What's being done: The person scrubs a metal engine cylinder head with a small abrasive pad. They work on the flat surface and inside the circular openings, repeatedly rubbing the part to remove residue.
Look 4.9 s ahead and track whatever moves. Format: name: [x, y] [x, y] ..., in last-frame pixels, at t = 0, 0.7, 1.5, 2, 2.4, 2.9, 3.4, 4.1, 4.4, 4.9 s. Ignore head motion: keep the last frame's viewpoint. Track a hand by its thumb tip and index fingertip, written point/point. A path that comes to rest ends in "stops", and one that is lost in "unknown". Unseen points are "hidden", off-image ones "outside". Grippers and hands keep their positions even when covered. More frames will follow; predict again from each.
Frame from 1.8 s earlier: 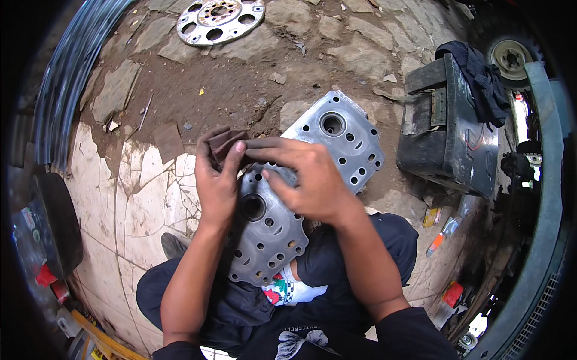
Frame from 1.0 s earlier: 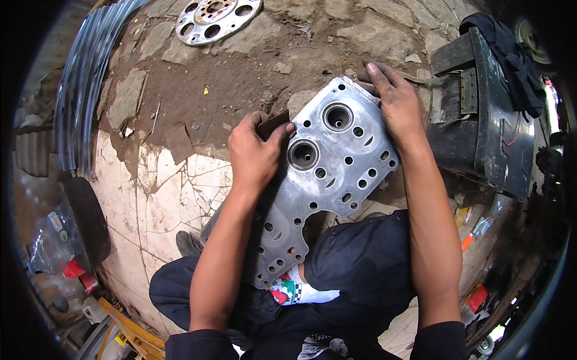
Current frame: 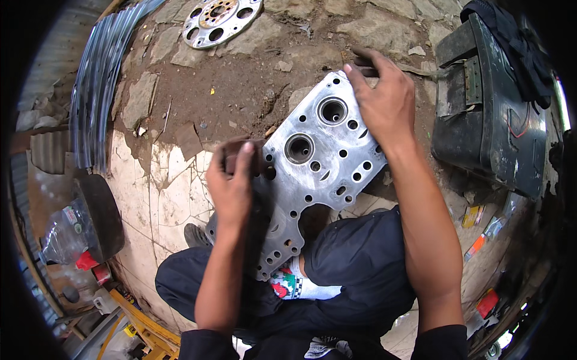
metal engine cylinder head: [294, 176] [286, 187] [286, 187] [286, 187] [289, 185] [294, 184] stops
small brown abrasive pad: [242, 157] [238, 139] [254, 145] [265, 144] [320, 100] [297, 115] [330, 132] [324, 130] [326, 136] [312, 111]
left hand: [251, 145]/[245, 141] [221, 141]/[228, 131] [241, 147]/[243, 142] [243, 144]/[251, 140] [277, 146]/[271, 136] [330, 181]/[271, 140] [329, 180]/[269, 140] [329, 179]/[270, 139] stops
right hand: [341, 66]/[354, 56] [244, 134]/[243, 122] [255, 162]/[240, 129] [258, 157]/[249, 125] [311, 113]/[310, 95] [302, 124]/[299, 114] [323, 135]/[323, 121] [320, 127]/[319, 117] [323, 134]/[324, 124] [316, 118]/[315, 105]

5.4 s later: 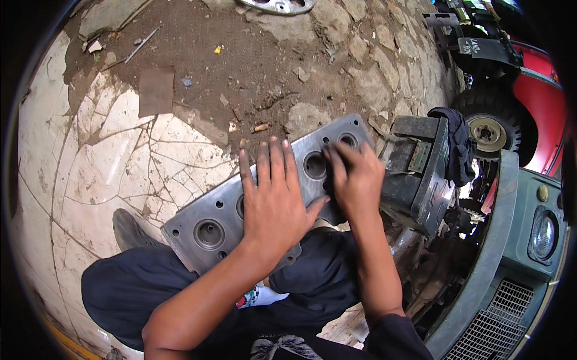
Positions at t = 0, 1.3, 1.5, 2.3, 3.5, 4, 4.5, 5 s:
metal engine cylinder head: [278, 191] [278, 193] [277, 192] [275, 198] [278, 206] [278, 203] stops
small brown abrasive pad: [330, 151] [328, 147] [321, 138] [318, 119] [320, 148] [312, 146] [307, 135] [347, 143]
left hand: [320, 194]/[281, 140] [319, 195]/[282, 142] [317, 194]/[281, 140] [272, 199]/[282, 144] [279, 201]/[287, 146] [275, 199]/[267, 150] [273, 196]/[260, 169] [287, 191]/[263, 159]
right hand: [327, 145]/[333, 136] [323, 141]/[328, 133] [320, 135]/[326, 127] [319, 127]/[325, 119] [317, 141]/[323, 134] [308, 139]/[316, 130] [304, 135]/[311, 127] [343, 145]/[344, 135]

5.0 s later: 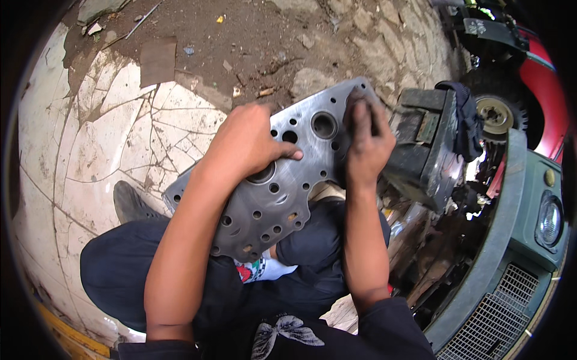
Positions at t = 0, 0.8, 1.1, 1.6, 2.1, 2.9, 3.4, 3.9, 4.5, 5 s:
metal engine cylinder head: [285, 166] [291, 155] [285, 158] [282, 159] [281, 162] [281, 162] [281, 163] [280, 162] [280, 165] [290, 161]
small brown abrasive pad: [353, 106] [354, 129] [338, 102] [339, 111] [335, 116] [330, 111] [330, 109] [325, 93] [324, 113] [381, 110]
left hand: [293, 156]/[267, 125] [320, 153]/[283, 96] [322, 160]/[280, 101] [324, 157]/[282, 101] [325, 158]/[283, 101] [320, 159]/[283, 103] [324, 156]/[284, 102] [322, 156]/[284, 101] [314, 155]/[284, 100] [286, 108]/[271, 92]
right hand: [349, 107]/[350, 99] [349, 126]/[354, 118] [336, 109]/[344, 102] [336, 112]/[340, 102] [332, 112]/[336, 101] [329, 113]/[333, 98] [332, 111]/[336, 98] [324, 102]/[330, 94] [317, 110]/[323, 101] [385, 99]/[378, 93]

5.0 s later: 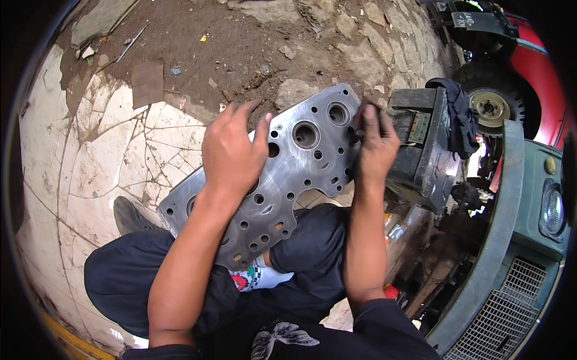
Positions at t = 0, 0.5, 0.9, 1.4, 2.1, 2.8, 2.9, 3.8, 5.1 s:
metal engine cylinder head: [273, 172] [286, 159] [290, 161] [277, 169] [267, 173] [267, 174] [267, 175] [295, 154] [295, 154]
small brown abrasive pad: [365, 114] [367, 85] [358, 81] [308, 112] [306, 119] [304, 108] [307, 120] [240, 101] [288, 125]
left hand: [269, 120]/[255, 106] [311, 176]/[301, 121] [310, 175]/[293, 118] [271, 134]/[240, 118] [280, 137]/[248, 130] [284, 137]/[249, 136] [282, 136]/[248, 136] [236, 101]/[234, 86] [291, 125]/[296, 112]
right hand: [368, 102]/[362, 98] [373, 76]/[361, 77] [363, 73]/[352, 75] [303, 113]/[309, 103] [305, 121]/[310, 112] [303, 114]/[308, 106] [306, 121]/[311, 113] [245, 134]/[254, 100] [399, 90]/[393, 84]

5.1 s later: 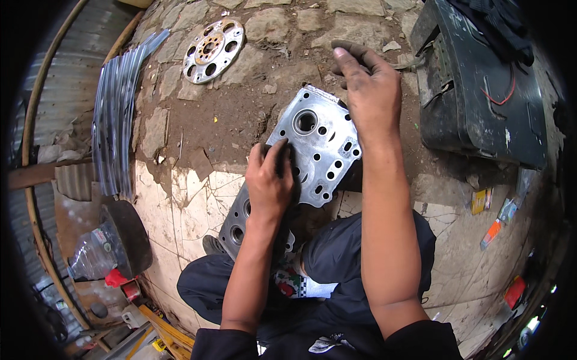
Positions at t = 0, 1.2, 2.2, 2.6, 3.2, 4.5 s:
metal engine cylinder head: [288, 171] [288, 171] [289, 177] [287, 174] [290, 180] [308, 190]
small brown abrasive pad: [279, 153] [301, 166] [294, 156] [313, 173] [288, 200] [292, 192]
left hand: [283, 151]/[281, 139] [292, 160]/[294, 149] [292, 160]/[292, 145] [300, 177]/[307, 157] [288, 203]/[289, 190] [298, 195]/[292, 181]
right hand: [335, 51]/[335, 49] [321, 61]/[322, 63] [313, 98]/[320, 87] [312, 99]/[322, 89] [312, 99]/[323, 89] [355, 127]/[370, 109]

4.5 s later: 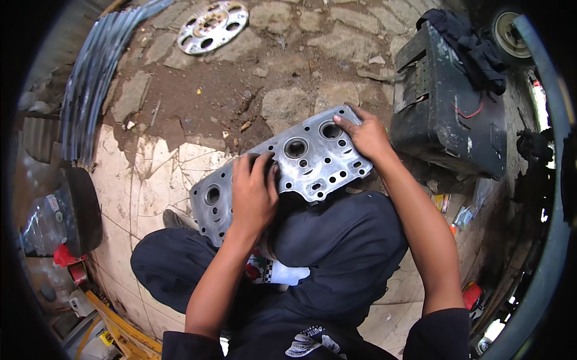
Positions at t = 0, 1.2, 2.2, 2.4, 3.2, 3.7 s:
metal engine cylinder head: [281, 169] [282, 174] [286, 185] [288, 184] [290, 192] [286, 184]
small brown abrasive pad: [270, 166] [232, 161] [276, 216] [283, 212] [317, 177] [307, 161]
left hand: [275, 169]/[271, 155] [231, 157]/[234, 146] [275, 217]/[276, 200] [285, 217]/[284, 199] [323, 179]/[328, 171] [313, 167]/[315, 156]
right hand: [334, 119]/[348, 107] [349, 109]/[369, 95] [354, 128]/[368, 120] [362, 118]/[366, 128] [361, 120]/[361, 134] [355, 117]/[357, 132]

